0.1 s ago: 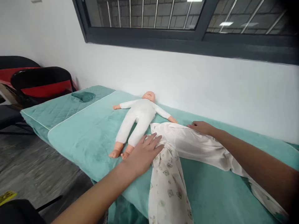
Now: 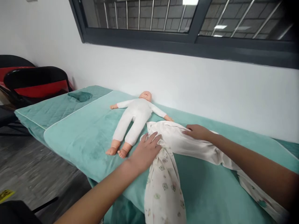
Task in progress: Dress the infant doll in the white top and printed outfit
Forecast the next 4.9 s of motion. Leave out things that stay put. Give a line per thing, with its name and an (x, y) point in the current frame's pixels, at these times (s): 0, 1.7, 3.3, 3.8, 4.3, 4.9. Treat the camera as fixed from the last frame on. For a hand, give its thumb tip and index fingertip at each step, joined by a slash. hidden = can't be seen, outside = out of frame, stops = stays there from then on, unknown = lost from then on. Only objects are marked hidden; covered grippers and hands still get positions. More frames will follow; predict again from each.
white baby top with printed sleeves: (189, 143) hidden outside outside outside outside
white baby pants with teal print: (259, 198) hidden outside outside outside outside
cream garment with olive print: (164, 184) outside hidden hidden hidden hidden
left hand: (158, 152)/(165, 151) outside unknown

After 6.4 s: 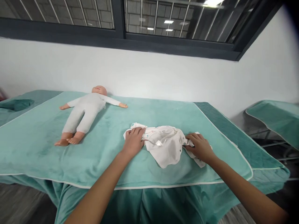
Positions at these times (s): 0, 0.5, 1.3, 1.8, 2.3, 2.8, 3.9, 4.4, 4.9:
white baby top with printed sleeves: (163, 143) (161, 143) (130, 145) (132, 145) (132, 138) (133, 128) (139, 139) (141, 133) (140, 133)
white baby pants with teal print: (198, 152) (202, 144) (187, 135) (180, 134) (188, 141) stops
left hand: (144, 138)/(146, 129) (143, 127)/(145, 126) (114, 115)/(116, 114) (117, 114)/(120, 114) (106, 114)/(110, 115) (89, 118)/(89, 115) (129, 123)/(124, 117) (133, 118)/(127, 114) (136, 122)/(132, 117)
right hand: (185, 145)/(185, 140) (180, 139)/(182, 133) (187, 140)/(187, 134) (176, 140)/(178, 131) (148, 123)/(145, 121) (175, 114)/(169, 108) (146, 126)/(146, 117) (143, 120)/(147, 115) (140, 125)/(142, 119)

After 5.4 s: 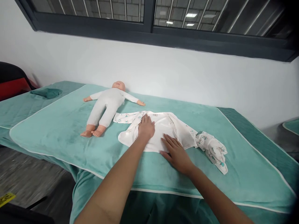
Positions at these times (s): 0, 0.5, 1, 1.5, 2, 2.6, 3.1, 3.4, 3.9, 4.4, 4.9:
white baby pants with teal print: (213, 149) (213, 149) (213, 149) (227, 149) stops
right hand: (162, 151)/(161, 139) (176, 152)/(171, 152) (190, 139)/(187, 135) (197, 131)/(196, 131) (200, 123)/(201, 122) (198, 123)/(200, 120) (197, 124)/(201, 122) (197, 125)/(199, 126) (197, 124)/(199, 122) (199, 121)/(198, 116) (197, 122)/(197, 119)

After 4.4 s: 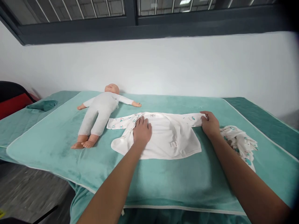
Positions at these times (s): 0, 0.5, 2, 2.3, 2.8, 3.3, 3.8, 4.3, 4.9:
white baby top with printed sleeves: (160, 136) (161, 136) (157, 138) (156, 138) (157, 139) (160, 138) (151, 140) (153, 139) (154, 138)
left hand: (149, 123)/(148, 120) (149, 124)/(148, 120) (150, 155)/(146, 142) (122, 158)/(120, 149) (128, 142)/(132, 143) (144, 146)/(148, 146) (111, 145)/(113, 148) (135, 145)/(138, 137) (148, 136)/(146, 127)
right hand: (202, 117)/(200, 112) (199, 120)/(198, 115) (139, 123)/(139, 119) (139, 124)/(140, 118) (140, 119)/(140, 118) (142, 119)/(144, 114) (144, 117)/(139, 115) (145, 123)/(143, 120) (155, 127)/(158, 119)

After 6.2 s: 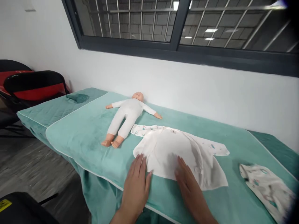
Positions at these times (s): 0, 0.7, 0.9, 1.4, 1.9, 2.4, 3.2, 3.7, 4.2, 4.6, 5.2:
infant doll: (130, 111) (128, 109) (129, 111) (161, 129) (183, 147) (182, 152) (191, 151) (189, 151) (185, 152) (187, 152) (186, 149)
white baby top with printed sleeves: (175, 154) (175, 154) (175, 154) (175, 154) (175, 154) (175, 154) (163, 155) (160, 155) stops
left hand: (150, 173)/(147, 157) (121, 112)/(124, 114) (122, 112)/(127, 116) (156, 131)/(155, 129) (181, 155)/(176, 149) (172, 155)/(170, 149) (150, 133)/(151, 134) (146, 132)/(147, 134) (156, 137)/(156, 138) (151, 134)/(150, 130) (157, 135)/(158, 130)

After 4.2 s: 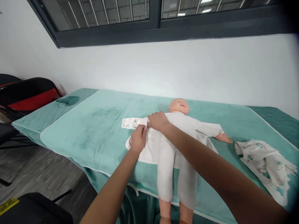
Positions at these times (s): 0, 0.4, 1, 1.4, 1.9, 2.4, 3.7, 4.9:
infant doll: (178, 138) (176, 138) (178, 135) (165, 136) (166, 136) (165, 136) (165, 136) (161, 132)
white baby top with printed sleeves: (152, 146) (152, 145) (153, 146) (187, 155) (168, 145) (168, 144) (175, 143) (189, 147)
left hand: (145, 128)/(146, 129) (140, 126)/(140, 121) (147, 125)/(147, 120) (160, 113)/(162, 110) (164, 121)/(168, 120) (175, 121)/(175, 117) (124, 127)/(124, 118) (193, 127)/(196, 122)
right hand: (148, 122)/(151, 122) (172, 108)/(169, 110) (195, 123)/(195, 119) (179, 130)/(180, 118) (180, 128)/(179, 118) (181, 127)/(180, 119) (203, 125)/(203, 126) (199, 121)/(196, 119)

